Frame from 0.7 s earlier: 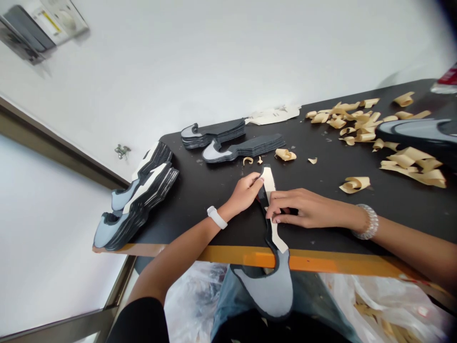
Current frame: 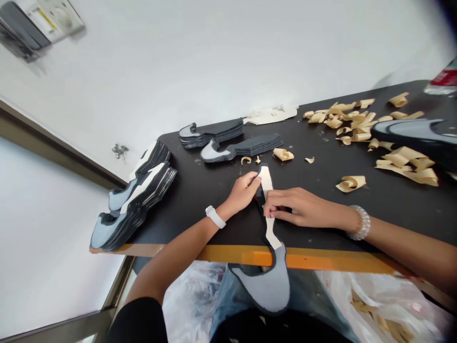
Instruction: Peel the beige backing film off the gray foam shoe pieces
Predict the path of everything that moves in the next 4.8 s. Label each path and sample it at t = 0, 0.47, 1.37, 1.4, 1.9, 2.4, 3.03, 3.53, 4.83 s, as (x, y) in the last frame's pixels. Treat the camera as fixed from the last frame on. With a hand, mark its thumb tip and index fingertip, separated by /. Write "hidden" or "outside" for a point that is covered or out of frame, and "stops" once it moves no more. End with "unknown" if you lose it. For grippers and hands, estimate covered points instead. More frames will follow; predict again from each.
gray foam shoe piece with white strip: (277, 250) (277, 250) (280, 251) (280, 251) (280, 259) (280, 254) (278, 171) outside outside
left hand: (262, 177)/(260, 185) (262, 177)/(260, 185) (262, 178)/(259, 185) (262, 178)/(259, 185) (263, 178)/(260, 186) (266, 178)/(268, 186) (268, 179)/(270, 183) stops
right hand: (272, 214)/(269, 219) (269, 216)/(259, 209) (266, 226)/(276, 215) (266, 228)/(276, 216) (279, 260)/(269, 229) (272, 257)/(271, 229) (305, 156)/(321, 162) outside (391, 137)/(418, 138)

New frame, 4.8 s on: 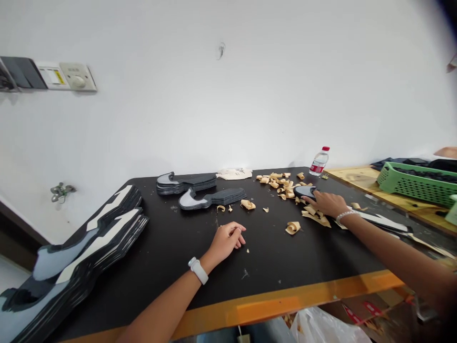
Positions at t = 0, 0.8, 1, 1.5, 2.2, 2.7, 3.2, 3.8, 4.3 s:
gray foam shoe piece with white strip: (350, 212) (340, 205) stops
left hand: (242, 229)/(246, 232) (242, 230)/(247, 232) (240, 230)/(246, 232) (228, 220)/(226, 212) (265, 213)/(248, 198) (352, 268)/(331, 230) (271, 220)/(259, 201) (259, 255)/(233, 228) (258, 246)/(238, 218)
right hand: (305, 197)/(316, 199) (278, 195)/(286, 179) (242, 200)/(244, 186) (234, 198)/(239, 185) (295, 228)/(284, 215) (347, 268)/(335, 242) (326, 244)/(329, 219) (322, 237)/(325, 218) (302, 226)/(305, 208)

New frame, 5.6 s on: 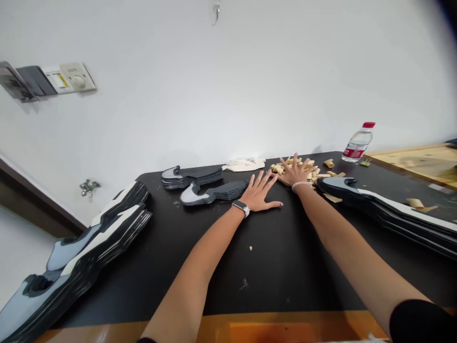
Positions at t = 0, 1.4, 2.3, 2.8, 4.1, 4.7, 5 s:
gray foam shoe piece: (214, 191) (214, 191) (214, 191) (210, 192) (213, 195) (218, 204) (222, 213)
pile of beige film scraps: (300, 171) (299, 168) (358, 256) hidden hidden hidden hidden
right hand: (274, 173)/(282, 158) (275, 169)/(282, 166) (327, 264)/(313, 231) unknown

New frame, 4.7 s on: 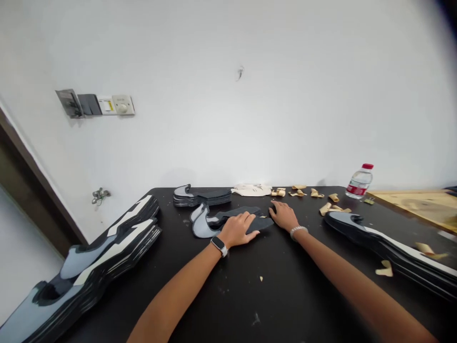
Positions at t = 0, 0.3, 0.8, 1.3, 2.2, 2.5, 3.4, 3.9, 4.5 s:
gray foam shoe piece: (228, 227) (231, 237) (240, 267) (242, 268) (251, 265) stops
white adhesive strip: hidden (253, 190) (250, 188) (264, 205) (244, 225) (245, 225) (263, 238) (269, 234) (271, 235)
beige-backed adhesive strip: hidden hidden hidden (250, 204) (268, 206) stops
beige backing film: hidden hidden hidden hidden hidden hidden (270, 233) (284, 225) (304, 222)
left hand: (259, 233)/(256, 217) (263, 239)/(258, 226) (280, 272)/(270, 248) (277, 271)/(272, 251) (257, 246)/(261, 251) (260, 247)/(262, 251) (247, 249)/(256, 230) (245, 249)/(263, 238) (244, 249)/(264, 239)
right hand: (270, 208)/(271, 202) (263, 196)/(266, 193) (263, 196)/(264, 198) (277, 211)/(282, 217) (265, 249)/(257, 244) (266, 249)/(262, 247) (278, 233)/(282, 235) (296, 221)/(300, 222) (320, 214)/(325, 218)

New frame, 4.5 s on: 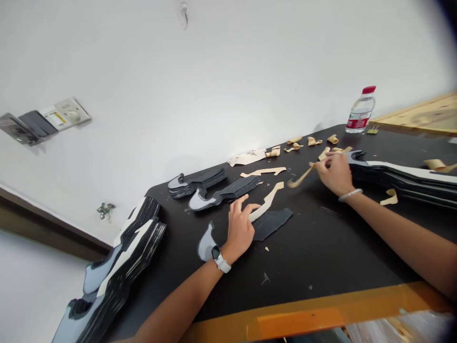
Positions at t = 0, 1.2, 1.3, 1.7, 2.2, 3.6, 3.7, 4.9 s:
white adhesive strip: (267, 202) (258, 202) (259, 202) (252, 191) (246, 216) (245, 217) (246, 218) (244, 215)
beige backing film: (301, 177) (329, 176) stops
left hand: (243, 222)/(261, 207) (250, 209)/(262, 204) (250, 210)/(263, 204) (263, 214)/(262, 206) (256, 213)/(262, 216) (254, 215)/(257, 222) (255, 216)/(258, 224) (254, 212)/(259, 207)
right hand: (317, 164)/(323, 166) (265, 198)/(265, 197) (266, 195)/(266, 194) (269, 195)/(267, 192) (265, 207)/(255, 210) (262, 214)/(256, 212) (263, 215)/(256, 213) (299, 168)/(301, 173)

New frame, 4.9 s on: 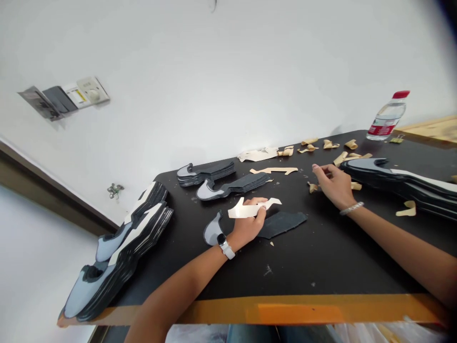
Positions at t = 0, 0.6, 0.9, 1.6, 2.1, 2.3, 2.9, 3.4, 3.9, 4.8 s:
white adhesive strip: (253, 208) (269, 231) (270, 227) (273, 208) (275, 223) (276, 224) (279, 225) (281, 226) (282, 227) (260, 213)
left hand: (263, 206)/(268, 202) (290, 240)/(279, 243) (290, 237)/(286, 247) (245, 187)/(262, 196) (265, 204)/(266, 203) (266, 205)/(264, 206) (266, 211)/(265, 214) (267, 211)/(269, 216) (270, 211)/(270, 214) (239, 193)/(242, 200)
right hand: (314, 168)/(314, 174) (266, 218)/(252, 207) (267, 210)/(258, 208) (281, 194)/(273, 186) (268, 215)/(261, 197) (272, 205)/(265, 202) (270, 208)/(265, 206) (270, 208)/(269, 207) (272, 206)/(271, 207) (278, 217)/(272, 214)

